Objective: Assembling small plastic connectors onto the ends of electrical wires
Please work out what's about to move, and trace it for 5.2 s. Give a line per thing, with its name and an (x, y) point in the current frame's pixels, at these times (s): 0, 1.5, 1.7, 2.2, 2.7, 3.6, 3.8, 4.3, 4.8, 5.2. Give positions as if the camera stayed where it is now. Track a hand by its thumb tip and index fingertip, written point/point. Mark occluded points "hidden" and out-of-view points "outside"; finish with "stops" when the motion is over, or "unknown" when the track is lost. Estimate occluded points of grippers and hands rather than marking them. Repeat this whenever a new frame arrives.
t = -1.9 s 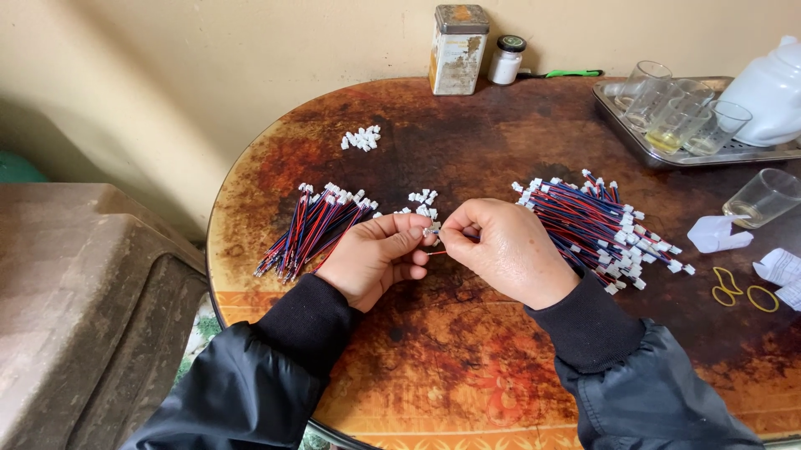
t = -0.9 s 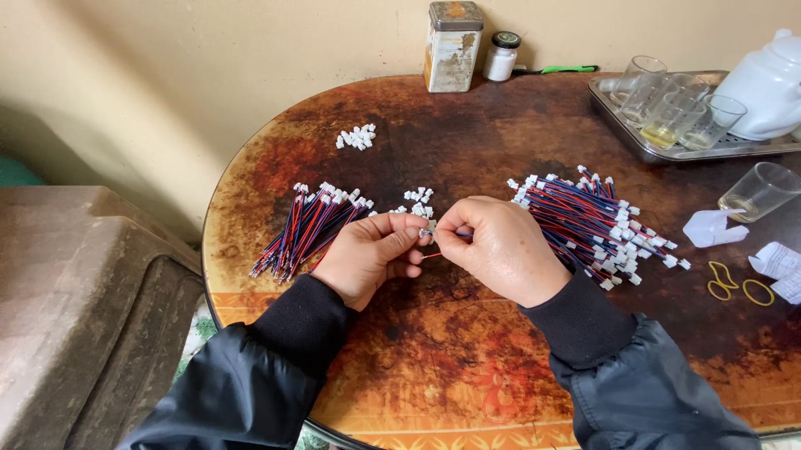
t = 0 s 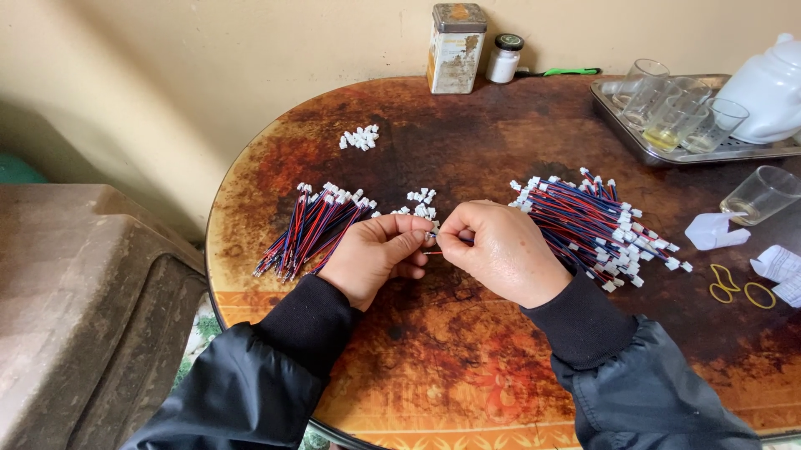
left hand: (425, 231)/(433, 230) (426, 229)/(429, 232) (425, 228)/(426, 234) (426, 234)/(427, 240) (411, 222)/(420, 225) (415, 224)/(425, 225) stops

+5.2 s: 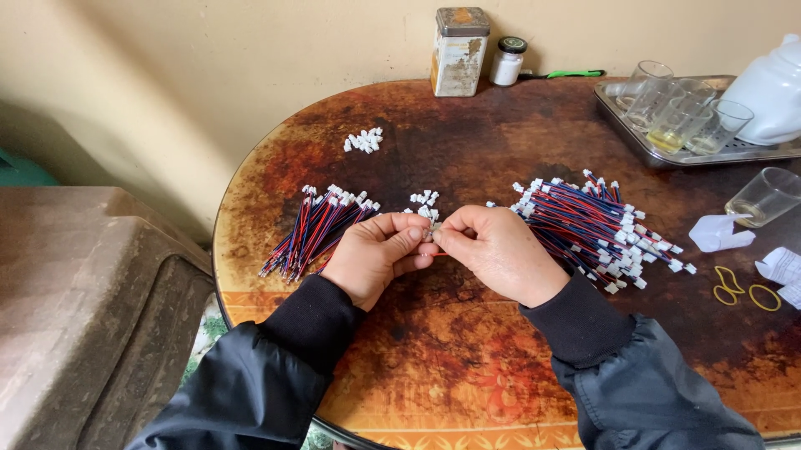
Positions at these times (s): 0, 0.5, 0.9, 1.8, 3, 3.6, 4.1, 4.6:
red and blue wire pair with white plug: (442, 254) (436, 247) (435, 248) (441, 247) (441, 257) (340, 291) (242, 325) (432, 257)
left hand: (420, 227)/(427, 224) (427, 227)/(432, 229) (426, 230)/(432, 231) (428, 230)/(434, 232) (428, 235)/(433, 245) unknown
right hand: (444, 232)/(441, 242) (443, 229)/(440, 239) (438, 227)/(441, 238) (448, 225)/(444, 236) (447, 240)/(445, 248) (141, 374)/(146, 386) (250, 307)/(252, 314) (439, 237)/(434, 246)

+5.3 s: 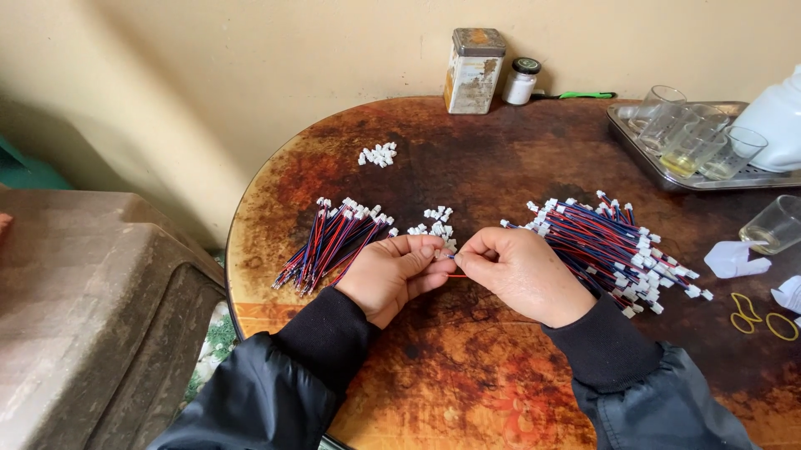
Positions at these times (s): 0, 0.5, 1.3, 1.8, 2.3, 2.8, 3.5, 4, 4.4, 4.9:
red and blue wire pair with white plug: (458, 275) (458, 277) (455, 277) (455, 276) (450, 275) (441, 256) (457, 251) (457, 249) (457, 249) (448, 252)
left hand: (435, 244)/(444, 245) (434, 248)/(440, 244) (436, 249)/(436, 243) (439, 249)/(437, 244) (439, 248)/(439, 243) (430, 240)/(433, 234) stops
right hand: (463, 256)/(462, 267) (463, 257)/(462, 266) (462, 256)/(461, 267) (459, 254)/(459, 264) (456, 254)/(455, 265) (449, 252)/(445, 257) (455, 252)/(465, 261) (460, 246)/(469, 258) (460, 245)/(466, 257) (455, 246)/(462, 259)

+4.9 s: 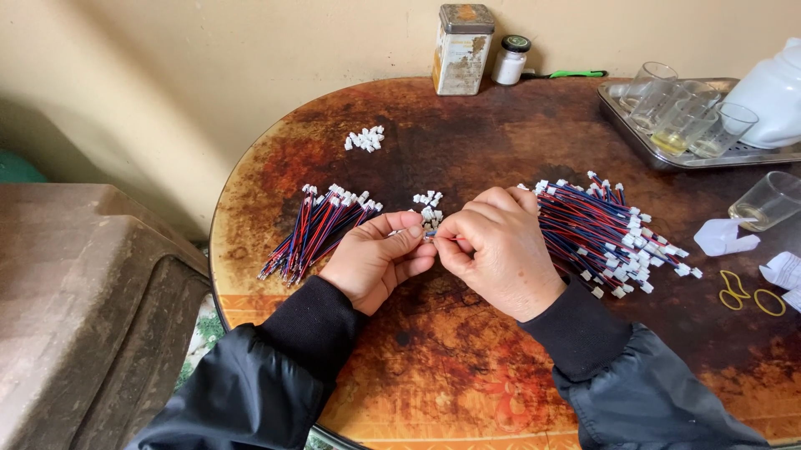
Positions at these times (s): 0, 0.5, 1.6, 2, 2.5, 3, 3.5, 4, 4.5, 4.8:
red and blue wire pair with white plug: hidden hidden hidden (429, 231) (461, 225) (443, 238) (442, 232) (444, 226) (458, 235) (462, 240)
left hand: (418, 226)/(419, 222) (420, 226)/(419, 224) (371, 229)/(363, 229) (423, 236)/(418, 232) (438, 233)/(443, 235) (433, 237)/(437, 239) (427, 233)/(429, 236) (426, 222)/(429, 230) (433, 220)/(437, 221) (445, 250)/(444, 243)
right hand: (443, 231)/(450, 243) (439, 232)/(444, 242) (423, 213)/(420, 205) (448, 220)/(443, 213) (488, 217)/(484, 209) (461, 227)/(454, 226) (462, 229)/(456, 237) (459, 225)/(450, 223) (465, 219)/(457, 227) (468, 222)/(463, 228)

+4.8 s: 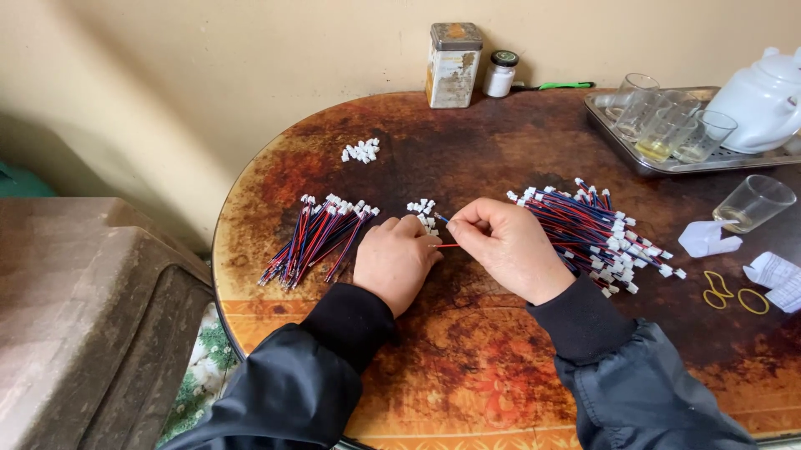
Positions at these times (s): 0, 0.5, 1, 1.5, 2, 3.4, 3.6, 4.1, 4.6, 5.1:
red and blue wire pair with white plug: (451, 243) (451, 251) (447, 254) (445, 257) (445, 253) (445, 259) stops
small white plastic connector: hidden (425, 226) (430, 232) (432, 239) (431, 233) (431, 239) (426, 237) (427, 241) stops
left hand: (436, 254)/(435, 247) (419, 222)/(424, 225) (426, 228)/(431, 232) (428, 235)/(433, 240) (424, 232)/(431, 236) (425, 234)/(426, 233) (420, 230)/(428, 233) (422, 237)/(430, 234) stops
right hand: (456, 225)/(451, 231) (456, 235)/(451, 237) (451, 233)/(449, 242) (451, 242)/(448, 251) (451, 239)/(448, 246) (451, 240)/(450, 252) stops

